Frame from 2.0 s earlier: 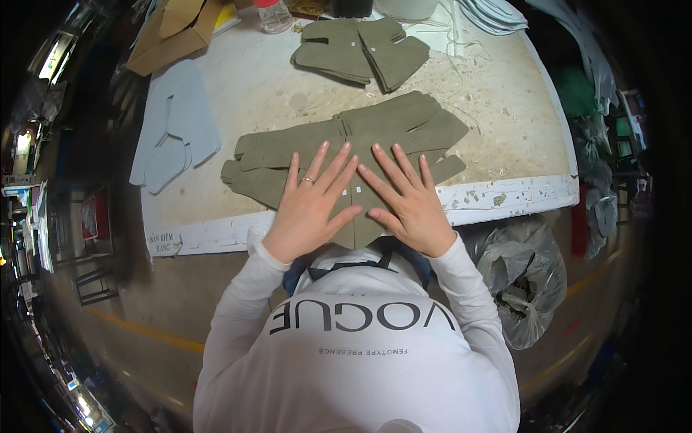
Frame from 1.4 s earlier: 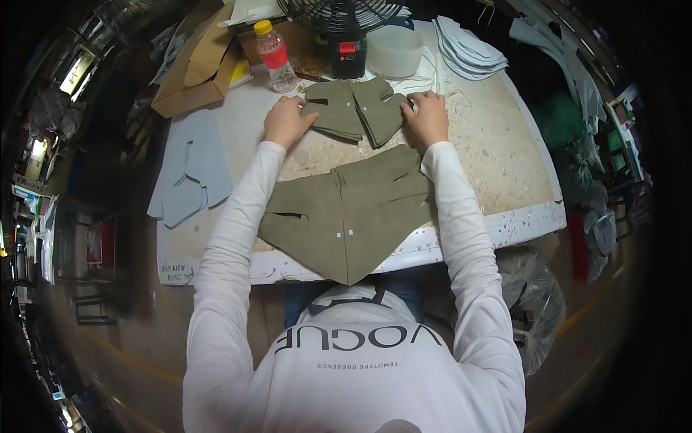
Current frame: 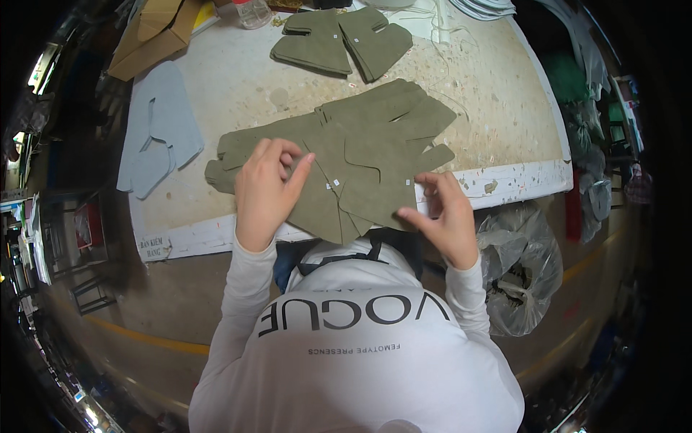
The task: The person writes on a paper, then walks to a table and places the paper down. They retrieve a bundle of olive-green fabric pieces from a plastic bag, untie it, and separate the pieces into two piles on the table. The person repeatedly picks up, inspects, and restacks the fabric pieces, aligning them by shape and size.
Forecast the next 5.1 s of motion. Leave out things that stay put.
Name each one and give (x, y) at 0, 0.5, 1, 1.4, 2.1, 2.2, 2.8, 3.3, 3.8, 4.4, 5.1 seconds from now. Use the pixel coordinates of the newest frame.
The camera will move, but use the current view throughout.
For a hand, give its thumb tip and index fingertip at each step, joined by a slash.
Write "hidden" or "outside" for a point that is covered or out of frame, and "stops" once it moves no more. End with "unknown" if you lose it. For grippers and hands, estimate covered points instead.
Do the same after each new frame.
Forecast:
small olive notched fabric piece: (378, 184) (508, 191) (391, 215) (390, 222) (402, 240) (426, 238) (376, 161) (317, 175) (324, 176) (312, 178) (312, 178)
small olive notched fabric piece: (319, 179) (377, 124) (385, 144) (385, 144) (385, 144) (385, 144) (385, 144) (387, 168) (428, 166) (374, 209) (360, 214)
left hand: (316, 162)/(299, 151) (358, 130)/(355, 108) (360, 210)/(369, 120) (355, 212)/(368, 120) (357, 209)/(372, 132) (362, 222)/(375, 168) (287, 178)/(296, 155) (297, 190)/(268, 151) (314, 201)/(312, 175) (343, 222)/(337, 146) (345, 236)/(339, 146)
right hand: (404, 201)/(421, 184) (526, 180)/(531, 171) (369, 189)/(376, 180) (366, 193)/(372, 188) (390, 226)/(395, 220) (414, 218)/(419, 210) (417, 117)/(402, 90) (415, 188)/(418, 172) (453, 161)/(456, 147) (373, 173)/(378, 165) (355, 182)/(363, 179)

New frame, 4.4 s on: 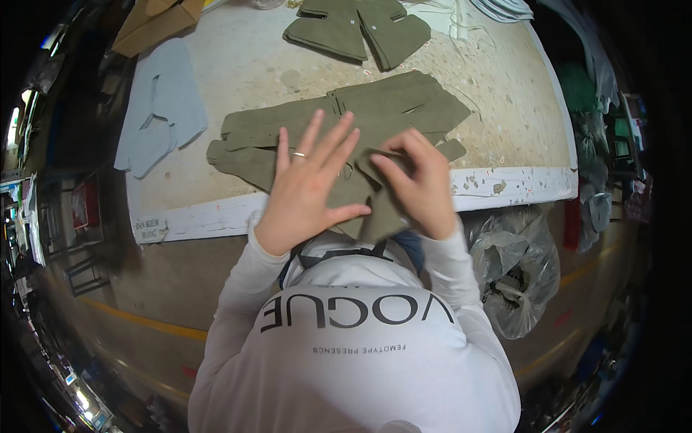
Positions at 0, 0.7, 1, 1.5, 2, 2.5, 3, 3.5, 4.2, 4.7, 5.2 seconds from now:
large olive forked fabric piece: (422, 121) (422, 121) (422, 121) (422, 121) (422, 121) (422, 121) (422, 121) (422, 121) (407, 164) (260, 180) (154, 222)
small olive notched fabric piece: (324, 162) (324, 162) (324, 162) (345, 191) (304, 190) (261, 181) (311, 166) (310, 172) (305, 158) stops
small olive notched fabric piece: (384, 200) (369, 205) (368, 231) (463, 178) (433, 178) (389, 153) (383, 165) (381, 171) (384, 168) (237, 177) (143, 225)
left hand: (349, 211)/(348, 133) (349, 226)/(351, 133) (346, 224)/(351, 132) (328, 199)/(312, 178) (286, 195)/(278, 166) (239, 187)/(234, 151) (306, 202)/(299, 168) (309, 206)/(302, 171) (352, 177)/(348, 129) (212, 190)/(208, 149) (125, 243)/(115, 210)
right hand: (384, 163)/(390, 156) (364, 171)/(373, 168) (373, 214)/(379, 207) (496, 164)/(495, 141) (453, 175)/(463, 135) (392, 195)/(405, 157) (380, 214)/(394, 176) (377, 219)/(390, 183) (383, 227)/(376, 203) (363, 153)/(364, 128) (333, 169)/(335, 116)

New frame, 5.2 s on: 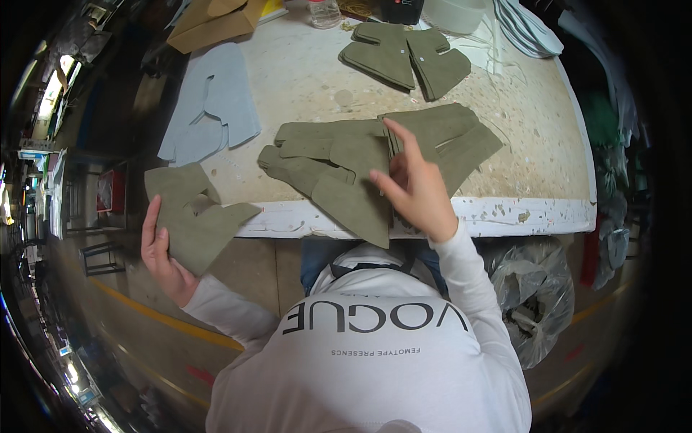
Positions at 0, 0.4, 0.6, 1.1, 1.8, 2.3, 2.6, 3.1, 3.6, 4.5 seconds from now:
large olive forked fabric piece: (308, 168) (389, 180) (399, 180) (422, 181) (485, 162) (407, 179) (387, 180) (419, 171) (509, 138) (525, 144)
large olive forked fabric piece: (205, 211) (212, 193) (237, 185) (381, 183) (365, 175) (334, 179) (346, 194) (367, 181) (390, 173) (558, 162)
small olive notched fabric piece: (355, 173) (426, 174) (436, 178) (432, 178) (531, 177) (439, 169) (426, 175) (448, 167) (521, 143) (534, 149)
small olive notched fabric piece: (186, 214) (190, 199) (218, 186) (365, 173) (345, 175) (318, 174) (327, 187) (343, 179) (365, 164) (556, 166)
left hand: (164, 228)/(159, 195) (165, 210)/(162, 175) (194, 192)/(197, 148) (346, 185)/(355, 136) (318, 186)/(319, 149) (313, 182)/(312, 152) (315, 178)/(319, 150) (320, 183)/(324, 150) (326, 159)/(333, 109) (549, 176)/(552, 142)
right hand: (378, 186)/(383, 138) (454, 183)/(446, 147) (465, 185)/(463, 158) (458, 192)/(462, 162) (559, 168)/(559, 126) (465, 161)/(457, 121) (449, 173)/(442, 145) (478, 169)/(469, 146) (542, 157)/(543, 144) (590, 158)/(584, 148)

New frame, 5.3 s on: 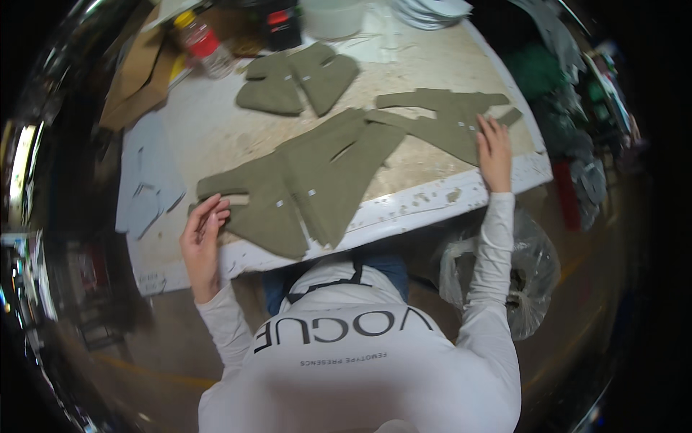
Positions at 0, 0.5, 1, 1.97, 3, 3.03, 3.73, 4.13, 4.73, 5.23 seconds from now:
large olive forked fabric piece: (330, 179) (330, 179) (319, 173) (387, 103) (347, 193) (346, 193) (329, 178) stops
left hand: (217, 213)/(219, 197) (278, 256)/(276, 237) (284, 254)/(282, 238) (286, 240)/(290, 227) (336, 230)/(326, 181) (337, 233)/(326, 183) (311, 268)/(313, 247) (313, 264)/(319, 252) (332, 241)/(321, 193) (240, 104)/(239, 96)
right hand: (479, 135)/(479, 117) (447, 162)/(447, 134) (349, 238)/(336, 212) (423, 63)/(423, 51) (387, 192)/(350, 192) (401, 173)/(356, 171) (351, 246)/(336, 227) (346, 254)/(332, 242) (335, 188)/(330, 151) (353, 59)/(358, 43)

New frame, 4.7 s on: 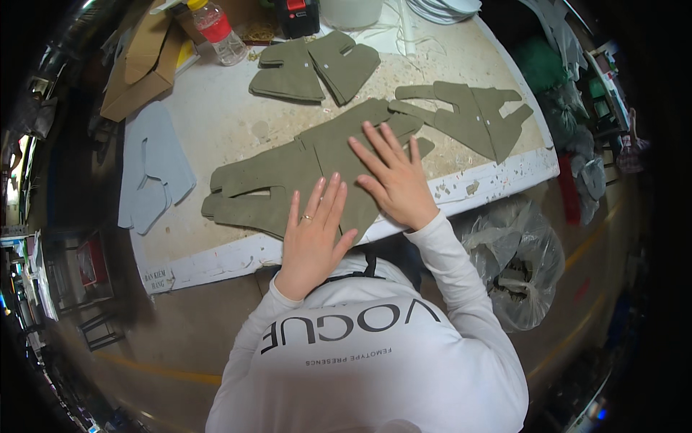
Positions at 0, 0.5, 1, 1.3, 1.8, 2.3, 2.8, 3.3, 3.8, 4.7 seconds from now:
large olive forked fabric piece: (357, 157) (357, 157) (357, 157) (357, 157) (357, 157) (357, 157) (357, 157) (357, 157) (376, 167) (203, 232)
small olive notched fabric piece: (287, 73) (287, 73) (290, 71) (280, 73) (222, 138) (290, 183) (297, 200) stops
small olive notched fabric piece: (344, 65) (344, 65) (341, 63) (340, 64) (372, 100) (363, 161) (363, 182) (363, 182) (361, 179) (184, 238)
left hand: (353, 232)/(343, 183) (258, 90)/(256, 82) (273, 75)/(263, 67) (248, 53)/(256, 43) (212, 150)/(200, 120) (294, 214)/(284, 188) (299, 236)/(290, 209) (272, 226)/(266, 210) (296, 211)/(298, 196) (161, 257)/(150, 220)
right hand: (356, 179)/(352, 141) (373, 49)/(377, 34) (365, 52)/(371, 37) (364, 47)/(354, 17) (399, 84)/(398, 52) (381, 193)/(383, 157) (380, 220)/(383, 180) (376, 223)/(378, 188) (365, 238)/(358, 216) (336, 222)/(343, 193)

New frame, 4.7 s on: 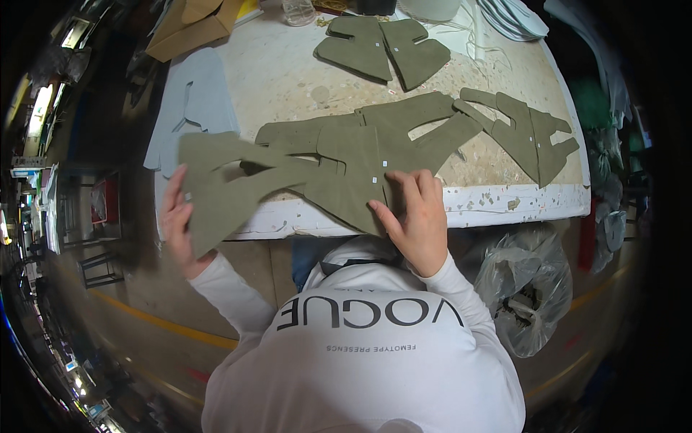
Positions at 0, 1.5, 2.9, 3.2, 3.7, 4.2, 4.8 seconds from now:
large olive forked fabric piece: (314, 162) (395, 173) (370, 170) (372, 169) (497, 112) (498, 121) (491, 108)
large olive forked fabric piece: (238, 186) (363, 174) (335, 190) (331, 189) (347, 173) (335, 164) (554, 148)
small olive notched fabric piece: (351, 168) (427, 165) (406, 161) (407, 161) (517, 115) (520, 129) hidden
small olive notched fabric piece: (214, 189) (341, 169) (315, 181) (314, 179) (327, 172) (313, 160) (562, 148)
left hand: (187, 204)/(182, 164) (317, 175)/(325, 137) (295, 178)/(301, 147) (300, 176)/(304, 144) (295, 176)/(299, 148) (285, 146)/(284, 109) (560, 147)/(566, 108)
right hand: (380, 205)/(394, 177) (452, 175)/(454, 147) (435, 162)/(429, 133) (438, 168)/(429, 138) (532, 126)/(533, 105) (525, 139)/(529, 120) (598, 177)/(568, 124)

